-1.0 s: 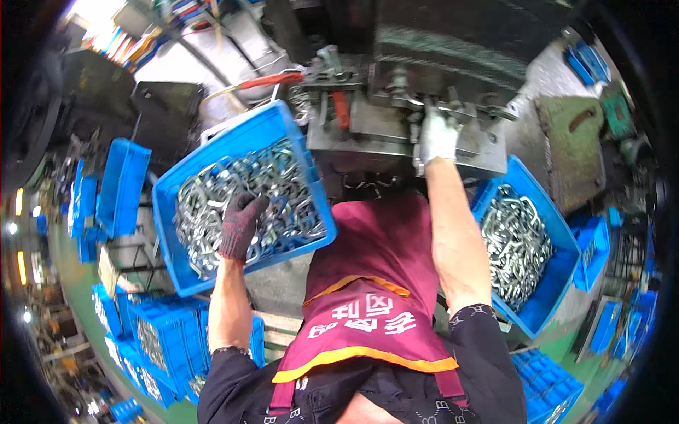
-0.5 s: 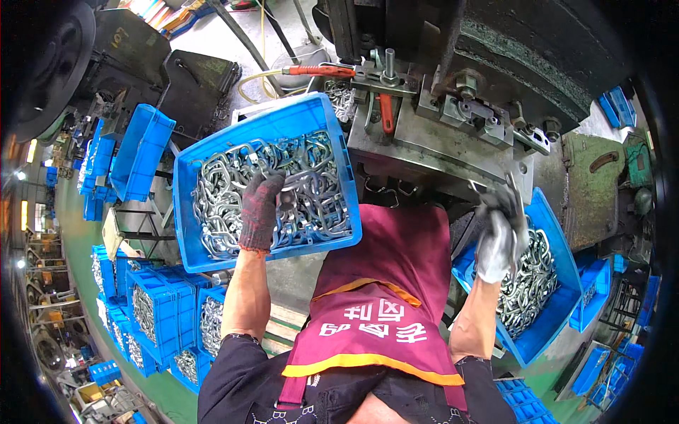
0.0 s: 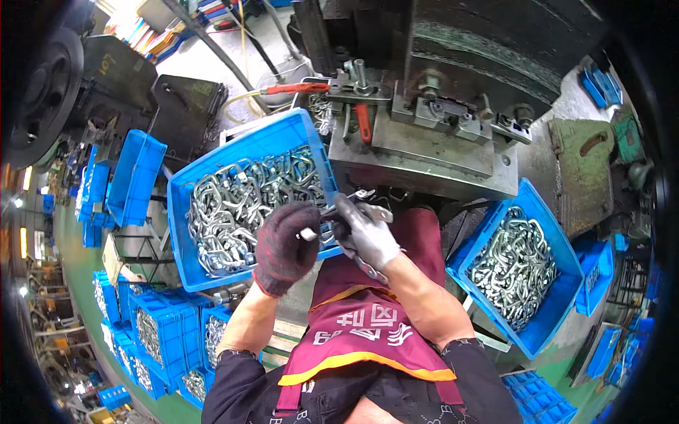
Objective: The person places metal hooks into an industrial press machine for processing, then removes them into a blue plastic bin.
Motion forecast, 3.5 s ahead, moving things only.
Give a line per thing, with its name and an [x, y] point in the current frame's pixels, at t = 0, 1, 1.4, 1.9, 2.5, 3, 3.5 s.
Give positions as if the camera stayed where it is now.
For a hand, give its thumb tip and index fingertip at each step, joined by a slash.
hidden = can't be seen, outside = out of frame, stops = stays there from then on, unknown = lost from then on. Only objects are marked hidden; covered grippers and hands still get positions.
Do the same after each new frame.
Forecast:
silver U-shaped metal hook: [324, 218] [438, 125] [441, 124] [528, 255] hidden hidden hidden
silver U-shaped metal hook: hidden [305, 213] [331, 209] [384, 223] [438, 133] [436, 122] [468, 194]
left hand: [307, 228]/[311, 213] [275, 205]/[285, 202] [299, 202]/[309, 201] [355, 210]/[368, 214] [304, 199]/[298, 172] [307, 203]/[298, 200] [258, 200]/[271, 196]
right hand: [335, 227]/[330, 204] [446, 118]/[434, 133] [450, 116]/[435, 132] [522, 255]/[542, 234] [445, 127]/[436, 135] [442, 115]/[433, 133] [471, 184]/[472, 173]

